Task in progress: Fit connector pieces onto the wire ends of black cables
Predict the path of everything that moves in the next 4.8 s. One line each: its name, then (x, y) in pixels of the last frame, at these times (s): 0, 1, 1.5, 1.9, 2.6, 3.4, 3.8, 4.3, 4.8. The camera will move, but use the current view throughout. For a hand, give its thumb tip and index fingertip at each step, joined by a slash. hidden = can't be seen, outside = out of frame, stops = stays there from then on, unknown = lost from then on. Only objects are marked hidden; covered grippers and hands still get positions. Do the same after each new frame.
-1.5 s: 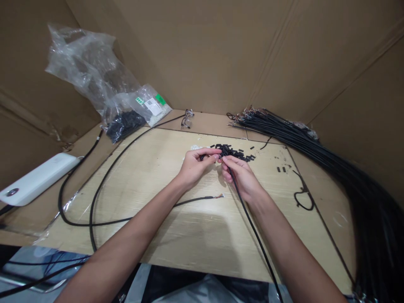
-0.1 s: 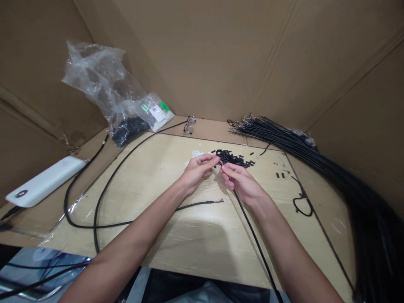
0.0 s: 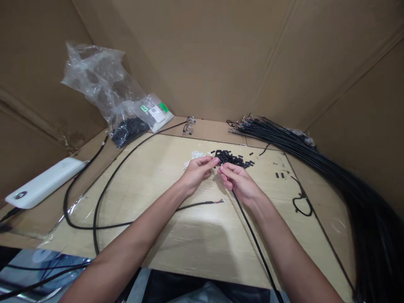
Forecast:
left hand: (223, 160)/(218, 167) (213, 160)/(204, 153) (221, 161)/(211, 157) (224, 164)/(215, 160) (224, 164)/(214, 161) stops
right hand: (219, 167)/(220, 173) (226, 156)/(222, 165) (224, 159)/(225, 165) (221, 161)/(223, 166) (219, 164)/(221, 168) stops

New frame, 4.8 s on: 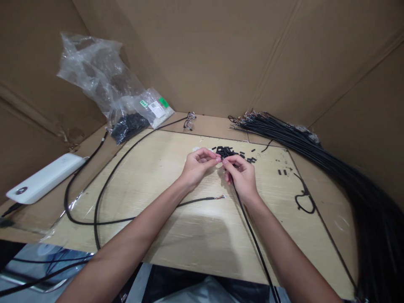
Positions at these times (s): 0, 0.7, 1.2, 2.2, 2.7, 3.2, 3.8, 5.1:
left hand: (226, 160)/(214, 160) (229, 162)/(226, 160) (227, 161)/(222, 161) (224, 160)/(222, 156) (224, 161)/(221, 157) (226, 161)/(222, 156) (226, 161)/(222, 155) (226, 162)/(223, 158)

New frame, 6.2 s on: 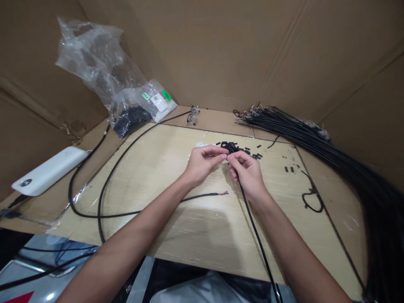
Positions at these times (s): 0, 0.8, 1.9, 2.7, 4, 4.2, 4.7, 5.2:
black cable with exposed wire ends: (252, 221) (255, 221) (259, 221) (252, 221) (262, 223) (261, 223) (253, 222) (232, 217)
left hand: (232, 157)/(228, 153) (231, 155)/(231, 151) (234, 159)/(228, 157) (224, 148)/(218, 147) (228, 151)/(220, 159) (229, 151)/(225, 156) (219, 140)/(218, 144) (216, 137)/(215, 142)
right hand: (224, 156)/(229, 160) (226, 157)/(228, 162) (229, 153)/(229, 157) (220, 163)/(217, 169) (220, 161)/(218, 169) (223, 160)/(218, 167) (221, 164)/(222, 168) (220, 162)/(215, 164)

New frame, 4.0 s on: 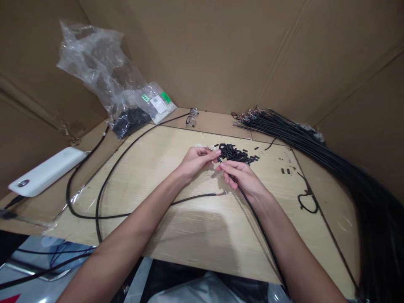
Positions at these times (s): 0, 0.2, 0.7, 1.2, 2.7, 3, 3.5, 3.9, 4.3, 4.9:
black cable with exposed wire ends: (258, 223) (257, 223) (250, 222) (229, 217) (243, 220) (245, 220) (246, 219) (247, 220) (249, 220) (251, 220)
left hand: (226, 152)/(218, 161) (227, 153)/(222, 158) (217, 142)/(215, 146) (214, 140)/(213, 144) (213, 151)/(215, 151) (217, 152)/(222, 152) (231, 154)/(224, 157) (231, 154)/(225, 156) (231, 155)/(225, 155) (231, 157)/(225, 159)
right hand: (218, 163)/(216, 171) (220, 161)/(216, 168) (218, 166)/(219, 170) (217, 164)/(213, 165) (224, 161)/(223, 161) (229, 162)/(227, 162) (225, 157)/(225, 164) (228, 154)/(226, 160) (229, 152)/(227, 160) (232, 152)/(232, 155)

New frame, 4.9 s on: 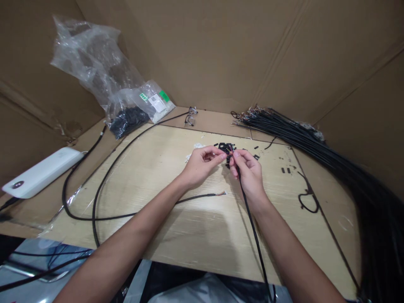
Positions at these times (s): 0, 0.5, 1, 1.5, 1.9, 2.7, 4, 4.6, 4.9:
black cable with exposed wire ends: (252, 221) (251, 221) (250, 221) (257, 222) (257, 222) (256, 221) (257, 223) (257, 221) (260, 219)
left hand: (231, 157)/(225, 159) (228, 157)/(224, 160) (227, 157)/(223, 159) (228, 157)/(224, 160) (227, 157)/(223, 160) (228, 156)/(224, 161) (225, 154)/(222, 158) stops
right hand: (232, 151)/(232, 154) (229, 155)/(227, 157) (230, 154)/(235, 155) (229, 155)/(225, 158) (231, 157)/(225, 160) (232, 154)/(230, 156) (225, 160)/(231, 155) (222, 157)/(229, 163) (228, 154)/(231, 156)

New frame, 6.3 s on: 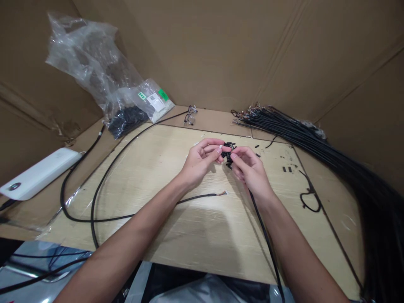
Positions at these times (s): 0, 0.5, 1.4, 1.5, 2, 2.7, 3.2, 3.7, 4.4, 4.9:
small white connector: (221, 147) (224, 150) (224, 152) (224, 152) (226, 153) stops
left hand: (227, 149)/(224, 144) (228, 153)/(225, 149) (229, 152)/(226, 150) (229, 152)/(227, 149) (232, 153)/(226, 151) (234, 155)/(228, 153) (235, 157)/(228, 155) (233, 156)/(227, 160) stops
right hand: (229, 152)/(233, 154) (227, 154)/(231, 155) (226, 156)/(229, 158) (225, 156)/(230, 158) (223, 157)/(231, 161) (223, 157)/(230, 160) (223, 158)/(230, 161) stops

